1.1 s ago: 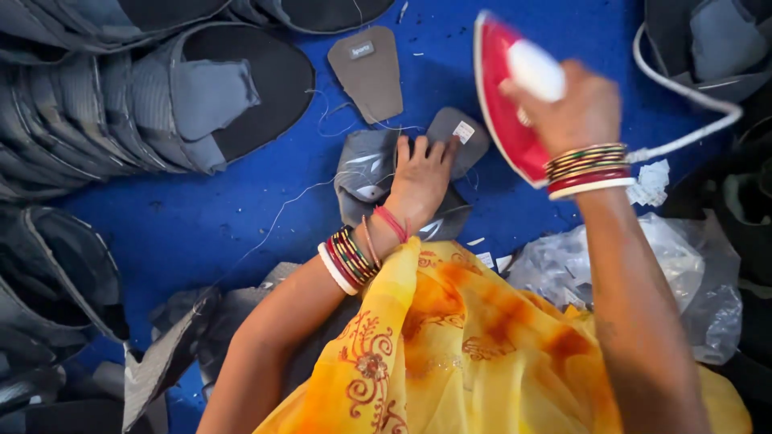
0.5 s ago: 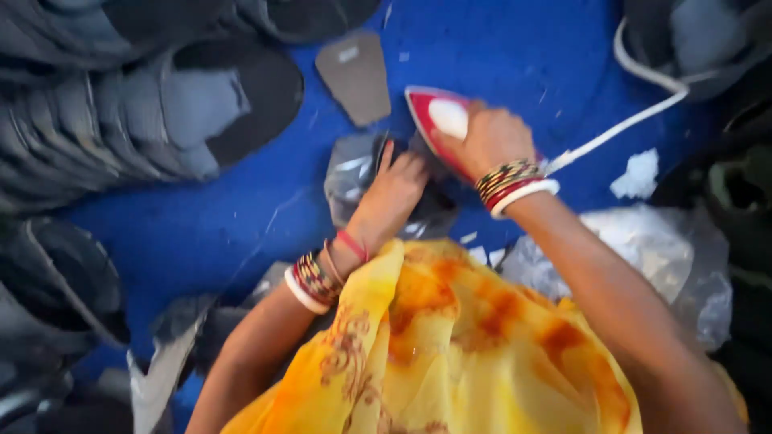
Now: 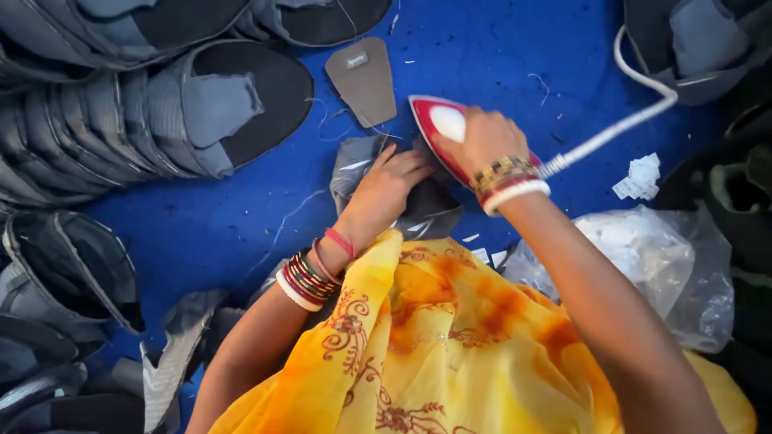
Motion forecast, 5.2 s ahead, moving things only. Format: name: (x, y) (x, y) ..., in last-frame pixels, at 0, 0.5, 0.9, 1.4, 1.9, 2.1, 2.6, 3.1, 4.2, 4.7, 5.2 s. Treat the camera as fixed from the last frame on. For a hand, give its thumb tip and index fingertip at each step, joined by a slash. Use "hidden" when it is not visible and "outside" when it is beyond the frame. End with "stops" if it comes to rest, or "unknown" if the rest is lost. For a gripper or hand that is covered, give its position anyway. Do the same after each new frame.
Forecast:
red and white electric iron: (458, 139) (448, 105) (538, 53) (548, 68) (544, 63) (553, 63) stops
grey shoe upper with black lining: hidden hidden hidden (139, 274) (119, 256) (32, 176) (385, 129) (406, 170) (433, 164) (423, 162) (427, 164)
grey shoe upper with white markings: hidden hidden hidden hidden (282, 258) (316, 222) (278, 172) stops
small white label: hidden hidden hidden hidden hidden hidden hidden hidden (591, 242) (483, 139) (487, 140)
left hand: (403, 191)/(432, 169) (414, 224)/(437, 178) outside (121, 286)/(78, 260) (42, 289)/(56, 307) outside (319, 107)/(318, 127) (392, 161)/(421, 137) (444, 188)/(472, 173) (454, 176)/(478, 149) (458, 173)/(481, 145)
right hand: (435, 136)/(470, 123) (430, 85)/(470, 74) (524, 76)/(549, 42) (531, 96)/(550, 70) (529, 114)/(561, 89) (554, 150)/(581, 140) (379, 263)/(376, 247) (417, 225)/(434, 162) (597, 244)/(594, 238) (489, 141)/(494, 124) (535, 108)/(580, 94)

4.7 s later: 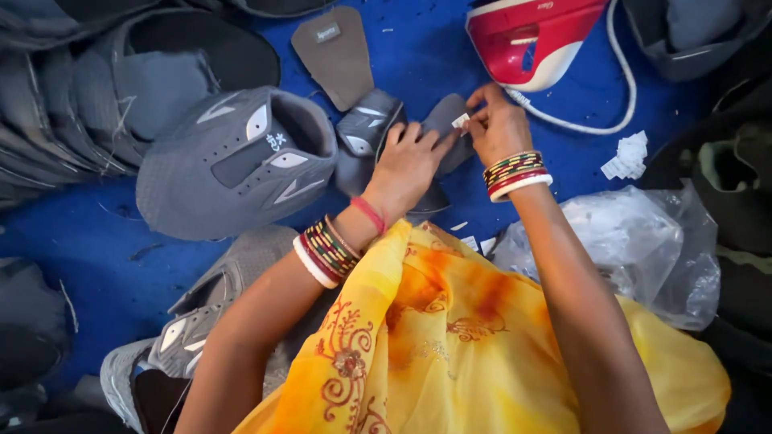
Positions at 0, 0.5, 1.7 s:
red and white electric iron: (533, 42) (533, 42) (463, 106)
right hand: (467, 122)/(471, 104) (514, 87)/(561, 72) (440, 97)/(480, 96)

